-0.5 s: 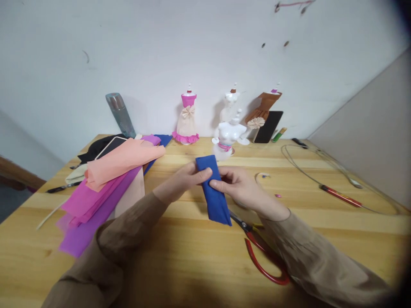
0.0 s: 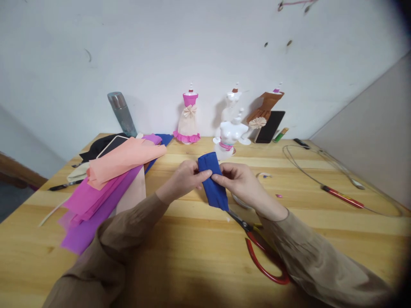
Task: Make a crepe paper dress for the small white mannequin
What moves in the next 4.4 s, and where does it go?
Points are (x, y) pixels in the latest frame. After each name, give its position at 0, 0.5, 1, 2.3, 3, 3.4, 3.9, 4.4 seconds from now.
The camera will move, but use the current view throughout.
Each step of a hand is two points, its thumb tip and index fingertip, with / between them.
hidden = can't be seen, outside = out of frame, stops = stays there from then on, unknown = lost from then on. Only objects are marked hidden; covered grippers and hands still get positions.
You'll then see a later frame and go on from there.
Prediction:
small blue crepe paper piece: (213, 181) (208, 182) (208, 187) (209, 188) (212, 182) (213, 182) (146, 162) (168, 166)
magenta folded crepe paper: (89, 199) (89, 199) (89, 199) (89, 199) (89, 199) (89, 199) (89, 199) (91, 208)
peach folded crepe paper: (123, 159) (123, 159) (123, 159) (123, 159) (123, 159) (123, 159) (113, 165) (135, 173)
purple folded crepe paper: (93, 221) (93, 221) (93, 221) (93, 221) (93, 221) (93, 221) (93, 221) (77, 236)
pale pink crepe paper sheet: (134, 192) (134, 192) (134, 192) (134, 192) (134, 192) (134, 192) (134, 192) (131, 152)
left hand: (211, 172)/(209, 181) (214, 173)/(209, 176) (223, 184)/(217, 180) (221, 183)/(218, 172) (203, 178)/(213, 169) (210, 182)/(212, 184) (140, 156)/(138, 153) (158, 156)/(158, 156)
right hand: (211, 175)/(215, 181) (211, 174)/(222, 183) (210, 180)/(213, 185) (212, 178)/(214, 181) (211, 176)/(210, 174) (210, 180)/(211, 181) (205, 186)/(208, 190) (206, 186)/(210, 194)

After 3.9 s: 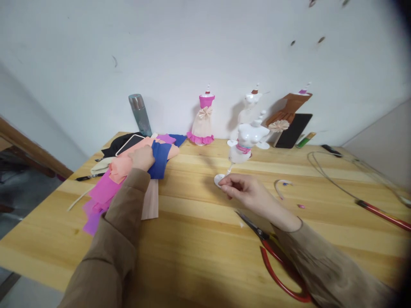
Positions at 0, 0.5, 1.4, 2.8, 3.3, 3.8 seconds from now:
small blue crepe paper piece: (160, 160) (181, 165) (179, 163) (140, 145) (153, 157) (164, 169)
magenta folded crepe paper: (104, 192) (116, 196) (116, 198) hidden hidden (109, 196)
peach folded crepe paper: (132, 160) (152, 169) (149, 171) (127, 150) (134, 157) (141, 164)
purple folded crepe paper: (94, 217) (103, 221) (101, 222) (154, 127) (130, 163) (96, 213)
pale pink crepe paper sheet: (151, 198) (151, 149) (150, 151) (135, 189) (142, 197) (150, 206)
left hand: (155, 153)/(153, 151) (172, 154)/(172, 154) (176, 164)/(175, 158) (139, 154)/(144, 144) unknown
right hand: (220, 187)/(223, 191) (220, 187)/(224, 195) (218, 193)/(221, 201) (218, 199)/(220, 208) (216, 200)/(219, 210) (216, 201)/(222, 208)

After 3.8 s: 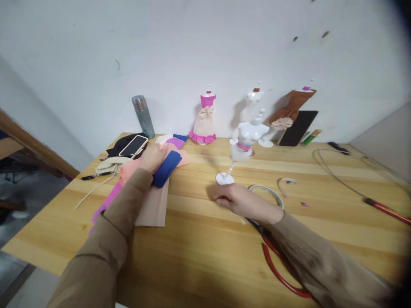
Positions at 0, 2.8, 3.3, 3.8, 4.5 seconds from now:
small blue crepe paper piece: (167, 168) hidden (184, 167) stops
magenta folded crepe paper: (114, 193) (205, 210) (213, 206) (211, 196) (195, 182)
peach folded crepe paper: (145, 163) hidden hidden (155, 180) (155, 180)
purple folded crepe paper: (103, 210) hidden hidden (118, 205) (118, 205)
right hand: (218, 199)/(224, 205) (206, 202)/(200, 193) (208, 194)/(207, 191) (217, 186)/(208, 181) (226, 179)/(238, 184)

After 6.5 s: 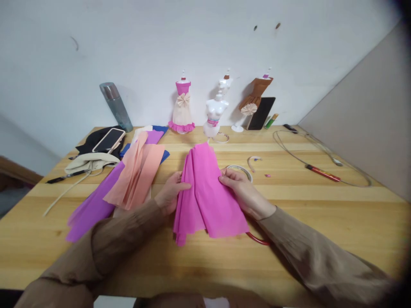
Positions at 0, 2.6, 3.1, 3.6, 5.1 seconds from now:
magenta folded crepe paper: (207, 192) (203, 193) (202, 206) (203, 205) (210, 186)
left hand: (197, 187)/(199, 173) (179, 165)/(188, 167) (200, 177)/(202, 175) (182, 160)/(203, 170) (186, 170)/(187, 166)
right hand: (216, 178)/(223, 180) (213, 182)/(207, 176) (196, 187)/(192, 182) (198, 191)/(195, 185) (227, 159)/(230, 160)

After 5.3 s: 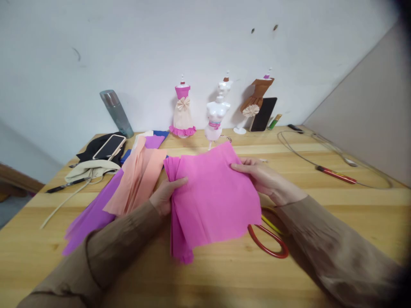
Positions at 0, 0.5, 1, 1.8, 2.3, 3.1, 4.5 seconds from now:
magenta folded crepe paper: (212, 197) (209, 193) (207, 192) (205, 193) (216, 205) (210, 200) hidden
left hand: (191, 179)/(191, 174) (187, 175)/(189, 172) (184, 177)/(183, 170) (178, 176)/(180, 172) (189, 185)/(189, 178) (188, 183)/(186, 176) unknown
right hand: (228, 167)/(229, 168) (225, 168)/(226, 170) (223, 177)/(227, 179) (225, 172)/(234, 175) (223, 175)/(227, 179) (217, 177)/(219, 178) (208, 189)/(206, 184)

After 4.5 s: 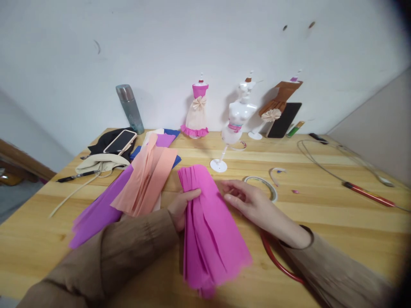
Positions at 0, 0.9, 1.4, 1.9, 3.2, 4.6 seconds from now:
right hand: (222, 195)/(219, 190) (226, 191)/(220, 186) (225, 191)/(227, 195) (230, 185)/(234, 191) (229, 184)/(235, 192) (226, 190)/(232, 199)

